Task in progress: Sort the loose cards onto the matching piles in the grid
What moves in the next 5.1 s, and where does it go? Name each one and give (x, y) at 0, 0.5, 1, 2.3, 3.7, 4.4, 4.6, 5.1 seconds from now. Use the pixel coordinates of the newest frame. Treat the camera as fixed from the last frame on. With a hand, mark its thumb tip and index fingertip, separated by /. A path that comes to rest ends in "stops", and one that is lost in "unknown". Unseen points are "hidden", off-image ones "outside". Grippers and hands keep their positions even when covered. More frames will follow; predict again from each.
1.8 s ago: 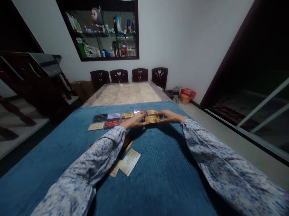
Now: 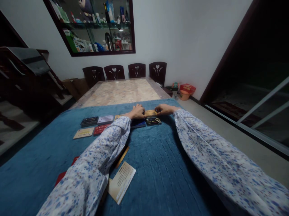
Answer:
black card with white back: (122, 182) (122, 182) (122, 182) (122, 182) (125, 182) (130, 178) (135, 174) (141, 166)
left hand: (146, 116)/(144, 115) (146, 117)/(144, 115) (145, 117)/(144, 114) (129, 141)/(129, 141) (125, 197)/(122, 179) (126, 184)/(130, 170) (129, 178)/(134, 166) (138, 168)/(141, 164)
right hand: (156, 115)/(155, 114) (156, 115)/(155, 114) (158, 114)/(155, 112) (152, 135)/(151, 136) (135, 177)/(123, 172) (140, 176)/(133, 167) (143, 174)/(137, 165) (148, 165)/(145, 162)

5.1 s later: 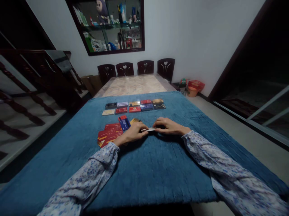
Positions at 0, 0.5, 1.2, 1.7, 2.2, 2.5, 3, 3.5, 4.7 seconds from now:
black card with white back: (150, 130) (148, 124) (148, 123) (149, 123) (150, 122) (151, 123) (156, 118) (160, 112) (161, 104)
left hand: (147, 132)/(149, 132) (142, 125)/(147, 122) (143, 128)/(146, 119) (143, 128)/(146, 118) (143, 129)/(146, 119) (144, 128)/(147, 120) (149, 123)/(151, 117) (154, 117)/(155, 111) (154, 110)/(156, 107)
right hand: (155, 130)/(153, 130) (154, 123)/(152, 123) (156, 125)/(151, 119) (157, 127)/(151, 117) (157, 127)/(151, 116) (158, 127)/(152, 118) (163, 122)/(158, 115) (166, 117)/(161, 111) (166, 109)/(164, 107)

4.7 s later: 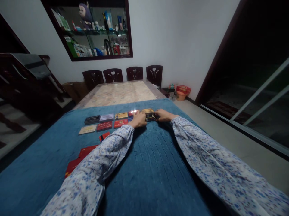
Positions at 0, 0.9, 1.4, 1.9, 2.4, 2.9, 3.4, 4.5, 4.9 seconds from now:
blue card: (100, 158) (100, 158) (100, 158) (100, 158) (100, 158) (100, 158) (104, 154) (109, 157) (108, 159)
left hand: (144, 122)/(146, 118) (144, 122)/(146, 118) (145, 122)/(146, 120) (142, 118)/(143, 120) (130, 123)/(129, 126) (112, 139)/(112, 141) (118, 149)/(117, 145) (122, 153)/(121, 146) (122, 155)/(123, 149)
right hand: (157, 120)/(154, 118) (157, 120)/(154, 119) (157, 120)/(155, 119) (157, 119)/(154, 115) (154, 119)/(152, 120) (138, 128)/(137, 130) (132, 135)/(130, 137) (129, 145)/(123, 141) (129, 147)/(122, 143)

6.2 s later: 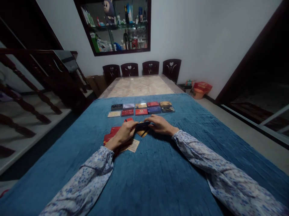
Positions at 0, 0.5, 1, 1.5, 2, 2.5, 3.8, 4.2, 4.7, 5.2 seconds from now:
blue card: (142, 126) (142, 124) (141, 124) (141, 124) (142, 125) (143, 124) (154, 110) stops
left hand: (136, 127)/(141, 125) (134, 128)/(138, 121) (135, 130)/(137, 120) (135, 131)/(137, 119) (136, 130)/(138, 122) (137, 129)/(139, 122) (147, 114)/(148, 110) (148, 113)/(148, 109) (148, 113)/(148, 111) (148, 113)/(148, 112)
right hand: (149, 125)/(143, 122) (150, 126)/(144, 120) (149, 128)/(143, 119) (149, 128)/(143, 118) (150, 128)/(145, 120) (151, 128)/(147, 122) (160, 114)/(156, 108) (160, 113)/(156, 108) (160, 113)/(155, 108) (160, 112)/(157, 110)

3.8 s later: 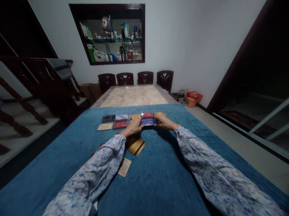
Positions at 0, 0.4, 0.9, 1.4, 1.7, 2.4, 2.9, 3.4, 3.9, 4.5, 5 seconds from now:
left hand: (142, 126)/(143, 122) (142, 125)/(142, 120) (143, 125)/(143, 122) (143, 125)/(143, 124) (143, 125)/(143, 124) (142, 125)/(142, 122) (137, 132)/(138, 129) (135, 144)/(135, 142) (139, 154)/(134, 150) (139, 154)/(136, 152) (139, 153)/(138, 152)
right hand: (155, 126)/(151, 119) (155, 125)/(150, 119) (155, 124)/(150, 119) (155, 124)/(152, 122) (156, 123)/(152, 122) (156, 123)/(153, 121) (154, 126)/(153, 127) (148, 138)/(143, 134) (145, 147)/(136, 142) (144, 147)/(137, 144) (146, 146)/(141, 144)

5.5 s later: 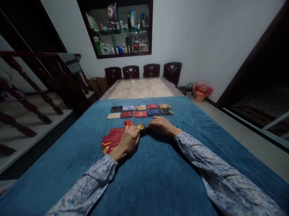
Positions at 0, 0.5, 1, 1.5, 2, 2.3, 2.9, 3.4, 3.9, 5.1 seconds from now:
gold card with black stripe: (144, 129) (143, 128) (143, 127) (143, 127) (144, 127) (144, 127) (144, 126) (146, 126) (153, 119) (164, 106)
left hand: (139, 132)/(141, 133) (136, 130)/(141, 125) (137, 131)/(139, 124) (137, 131)/(139, 125) (140, 134)/(140, 126) (140, 133)/(140, 127) (140, 132)/(140, 128) (140, 131)/(140, 127) (146, 124)/(148, 119) (158, 110)/(158, 108)
right hand: (149, 126)/(148, 128) (151, 126)/(147, 124) (151, 128)/(146, 123) (150, 130)/(145, 122) (151, 130)/(147, 124) (152, 130)/(147, 124) (153, 130)/(148, 124) (154, 129)/(149, 123) (161, 123)/(156, 118) (170, 110)/(167, 107)

